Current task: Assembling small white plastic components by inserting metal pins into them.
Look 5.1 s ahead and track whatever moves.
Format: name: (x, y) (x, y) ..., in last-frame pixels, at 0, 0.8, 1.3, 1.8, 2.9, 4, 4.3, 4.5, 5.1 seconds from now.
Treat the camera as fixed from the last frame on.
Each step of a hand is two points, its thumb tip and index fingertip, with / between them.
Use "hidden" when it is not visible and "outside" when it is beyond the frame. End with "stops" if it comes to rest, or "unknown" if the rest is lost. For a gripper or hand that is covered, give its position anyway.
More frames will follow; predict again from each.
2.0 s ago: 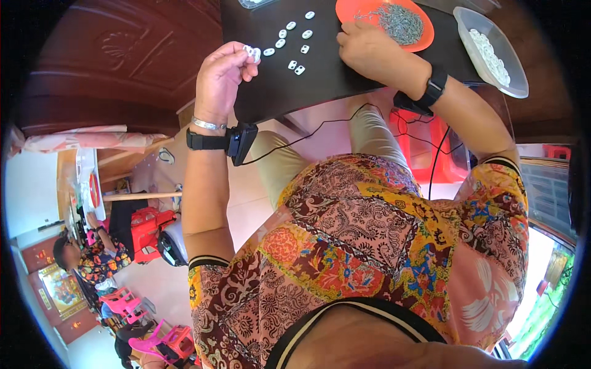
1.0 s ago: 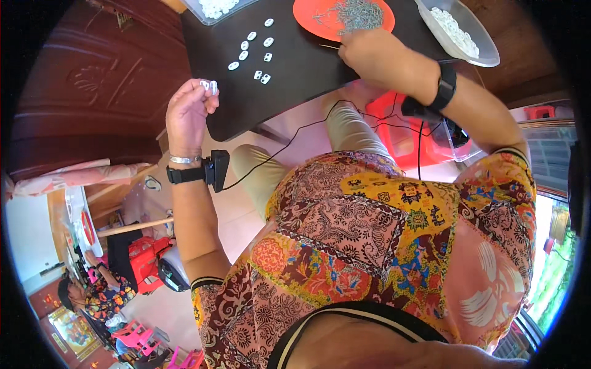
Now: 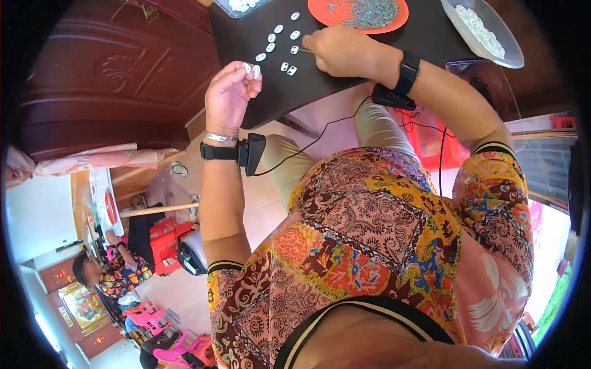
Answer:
wooden toothpick: (304, 50) (274, 69) (274, 69) (269, 54) (272, 54) (275, 56) (276, 57) (284, 59) hidden
white two-hole plastic insert: (247, 68) (257, 69) (261, 70) (260, 51) (261, 55) (261, 54) (257, 54) (257, 53) (263, 52)
white oval plastic shell: (257, 72) (264, 73) (266, 76) (263, 56) (266, 62) (267, 61) (262, 60) (262, 59) (268, 58)
left hand: (239, 69)/(246, 75) (251, 68)/(256, 74) (255, 69)/(260, 77) (257, 51)/(260, 59) (253, 53)/(257, 62) (254, 52)/(258, 61) (250, 51)/(254, 60) (250, 52)/(255, 61) (259, 53)/(265, 58)
right hand: (323, 55)/(317, 48) (290, 63)/(284, 64) (285, 64)/(281, 63) (281, 46)/(277, 46) (281, 49)/(278, 51) (285, 49)/(283, 47) (288, 47)/(287, 44) (295, 49)/(293, 47) (279, 59)/(282, 55)

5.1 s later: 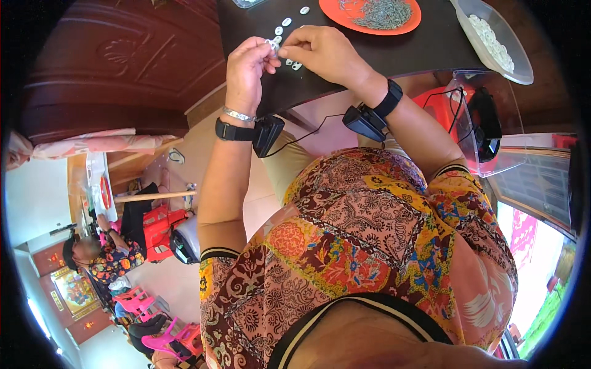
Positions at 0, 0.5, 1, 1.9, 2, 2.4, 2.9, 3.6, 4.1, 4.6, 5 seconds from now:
white two-hole plastic insert: (270, 44) (263, 48) (271, 48) (277, 95) (281, 105) (259, 129) (255, 141) (267, 137) (262, 132) (258, 137) (257, 138)
left hand: (265, 46)/(271, 51) (260, 48)/(267, 52) (272, 55)/(272, 60) (272, 98)/(279, 103) (274, 106)/(282, 111) (258, 131)/(265, 133) (255, 144)/(262, 149) (267, 141)/(272, 143) (264, 136)/(269, 139) (256, 140)/(262, 146) unknown
right hand: (285, 52)/(288, 49) (289, 47)/(296, 51) (307, 46)/(310, 41) (308, 66)/(309, 65) (299, 79)/(299, 78) (264, 122)/(265, 120) (260, 126)/(264, 121) (268, 131)/(272, 125) (284, 96)/(287, 97) (309, 46)/(308, 42) (277, 34)/(279, 30)

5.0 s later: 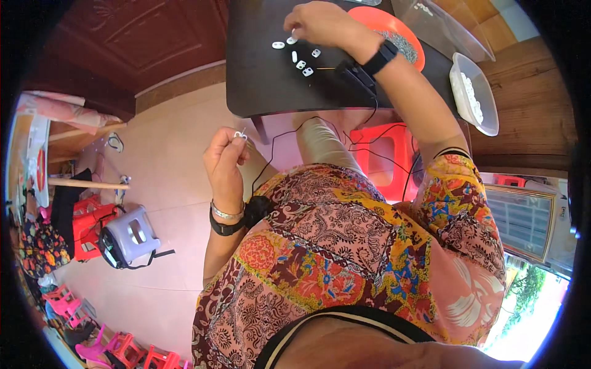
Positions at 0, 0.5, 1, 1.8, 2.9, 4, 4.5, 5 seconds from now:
white two-hole plastic insert: (244, 135) (243, 136) (264, 108) (263, 118) (263, 128) (264, 126) (273, 126) (277, 128)
white oval plastic shell: (292, 40) (294, 37) (275, 97) (271, 118) (274, 111) (267, 120) (273, 119) (278, 122)
right hand: (294, 33)/(296, 31) (297, 37)/(288, 33) (281, 93)/(274, 87) (276, 117)/(269, 116) (283, 107)/(271, 105) (274, 130)/(268, 117) (278, 132)/(272, 114) (281, 132)/(277, 116)

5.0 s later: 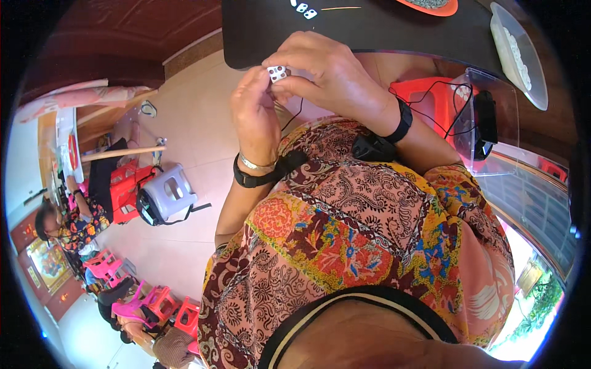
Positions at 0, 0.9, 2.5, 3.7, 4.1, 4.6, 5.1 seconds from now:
white two-hole plastic insert: (278, 77) hidden hidden (295, 47) (310, 53) (297, 62) (269, 70)
white oval plastic shell: (276, 70) (274, 84) hidden hidden hidden hidden hidden
left hand: (256, 71)/(278, 72) (258, 81)/(273, 84) (178, 309)/(170, 311) (285, 52)/(311, 54) (303, 53)/(316, 53) (294, 64)/(298, 67) (268, 72)/(275, 76)
right hand: (283, 81)/(275, 63) (283, 95)/(280, 88) outside (307, 50)/(304, 44) (319, 58)/(310, 52) (310, 69)/(301, 56) (312, 16)/(305, 11)

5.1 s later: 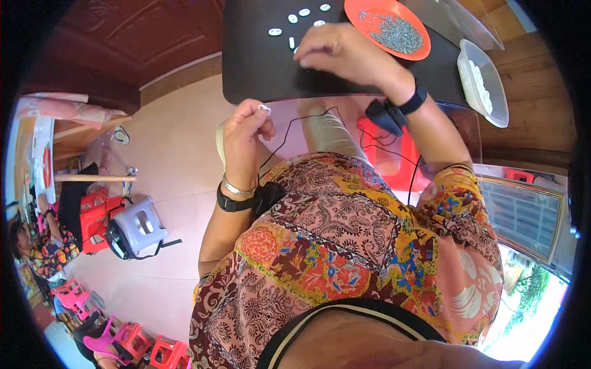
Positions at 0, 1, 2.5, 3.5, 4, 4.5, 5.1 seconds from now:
white two-hole plastic insert: (264, 109) (265, 111) (278, 106) (275, 111) (271, 116) (267, 118) (272, 119)
white oval plastic shell: (292, 42) hidden (291, 96) (286, 105) (284, 71) (295, 58) (295, 58)
left hand: (263, 111)/(269, 115) (262, 113)/(266, 119) (274, 106)/(283, 111) (271, 111)/(277, 120) (264, 118)/(270, 126) stops
right hand: (308, 61)/(302, 56) (300, 46)/(303, 43) (297, 95)/(284, 88) (294, 104)/(278, 100) (291, 72)/(283, 70) (373, 14)/(370, 7) (361, 17)/(362, 15)

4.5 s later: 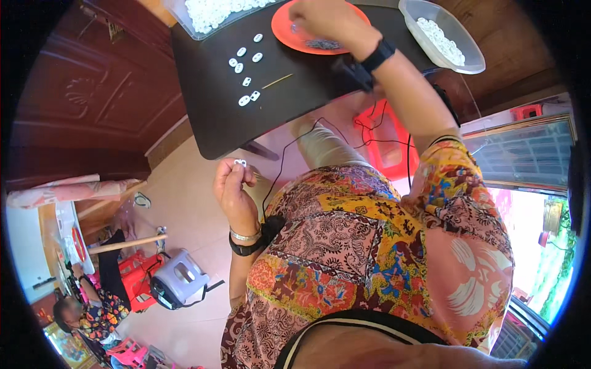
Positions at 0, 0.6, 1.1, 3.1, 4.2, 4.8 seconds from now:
white two-hole plastic insert: (240, 162) (246, 161) (230, 153) hidden (240, 164) (234, 167)
left hand: (235, 166)/(243, 168) (240, 164)/(247, 168) (226, 155)/(236, 160) unknown
right hand: (300, 22)/(296, 16) (296, 27)/(297, 25) (303, 26)/(296, 22) (238, 149)/(242, 147) (244, 155)/(243, 150) (310, 19)/(308, 17)

